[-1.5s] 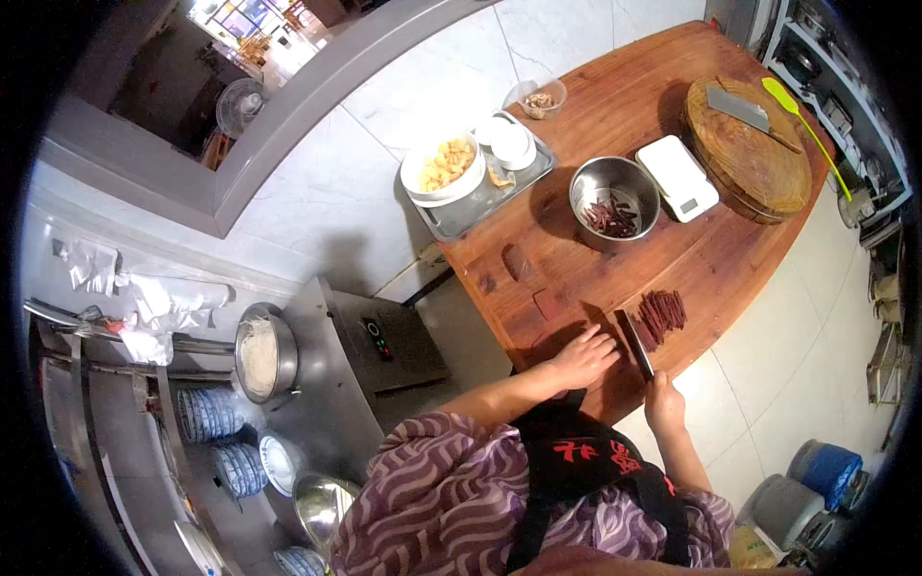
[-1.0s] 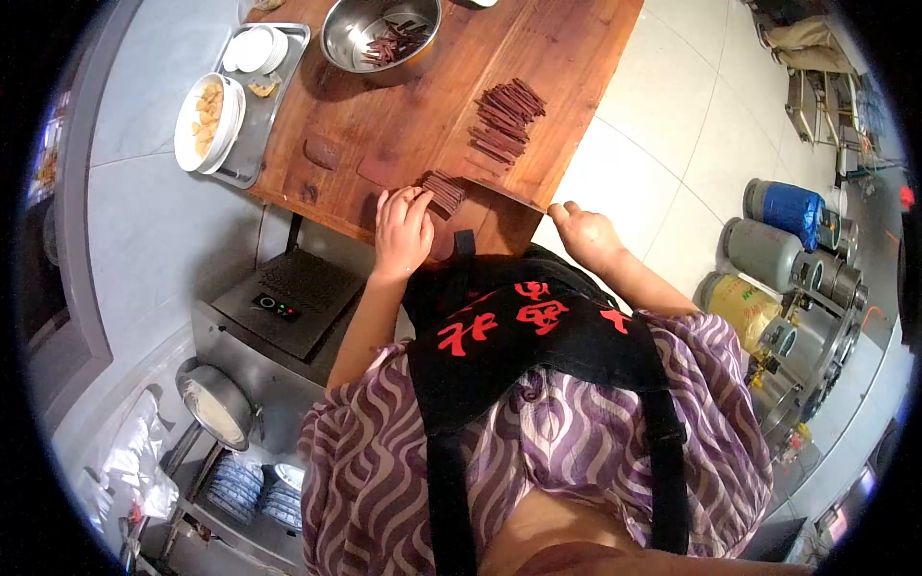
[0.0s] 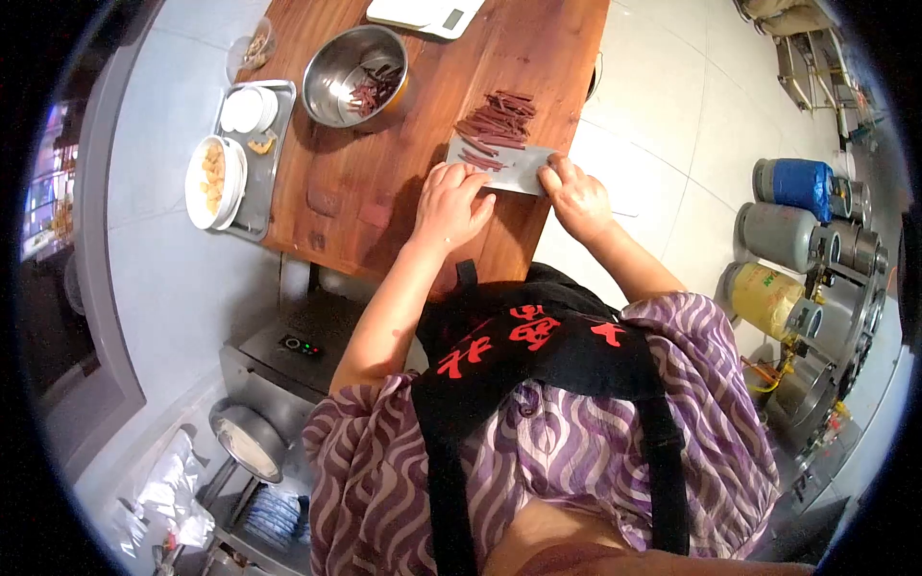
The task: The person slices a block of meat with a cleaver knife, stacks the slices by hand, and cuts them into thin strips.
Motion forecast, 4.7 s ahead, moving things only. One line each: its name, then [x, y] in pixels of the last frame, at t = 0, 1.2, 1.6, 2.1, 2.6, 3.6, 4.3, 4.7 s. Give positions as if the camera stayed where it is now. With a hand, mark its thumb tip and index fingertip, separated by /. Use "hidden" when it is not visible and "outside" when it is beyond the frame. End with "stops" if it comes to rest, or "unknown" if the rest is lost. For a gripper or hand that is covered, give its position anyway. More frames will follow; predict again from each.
steel cleaver: [513, 168] [582, 105] [531, 156] [492, 103] [366, 35] [535, 168] [555, 151] [553, 154]
pile of dark red meat strips: [496, 127] [495, 134] [490, 142] [440, 85] [356, 84] [356, 94] stops
left hand: [488, 196]/[486, 179] [453, 160]/[449, 166] [474, 131]/[472, 135] [407, 84]/[412, 75] [318, 84]/[306, 81] [469, 242]/[432, 200] [493, 177]/[490, 141] [486, 200]/[490, 160]
right hand: [555, 188]/[550, 175] [603, 125]/[604, 128] [548, 162]/[557, 165] [515, 106]/[520, 104] [419, 39]/[426, 33] [560, 200]/[562, 203] [574, 188]/[577, 192] [573, 190]/[576, 192]

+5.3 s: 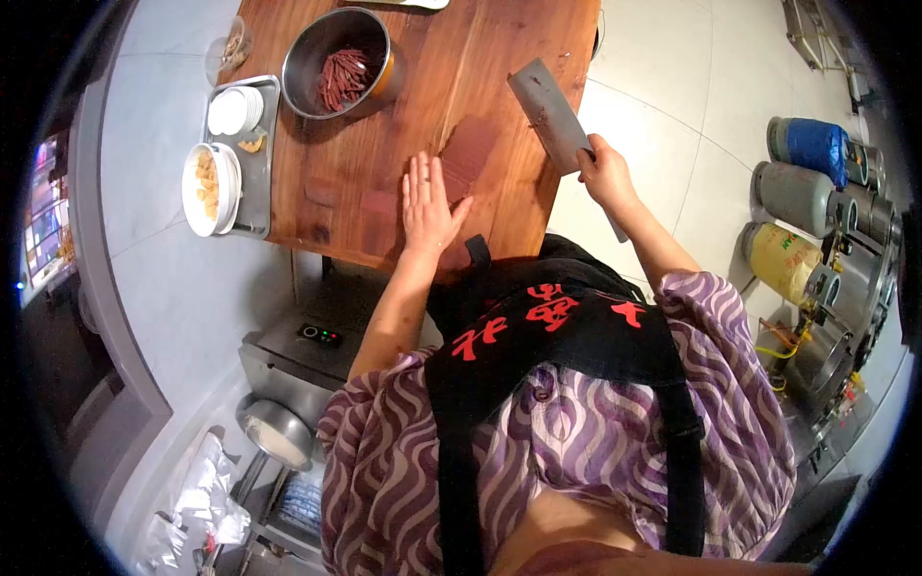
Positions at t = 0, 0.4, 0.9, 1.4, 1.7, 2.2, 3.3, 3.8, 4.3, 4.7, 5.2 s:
steel cleaver: [552, 118] [540, 113] [510, 125] [500, 131] [501, 127] [494, 133] [490, 137] [490, 132] [492, 133] [488, 136] [483, 141]
right hand: [580, 151]/[582, 150] [579, 145]/[582, 141] [566, 165]/[562, 155] [555, 168]/[552, 157] [556, 165]/[553, 153] [553, 170]/[548, 157] [546, 174]/[542, 161] [547, 168]/[542, 156] [549, 171]/[543, 157] [546, 172]/[541, 160] [539, 181]/[535, 167]

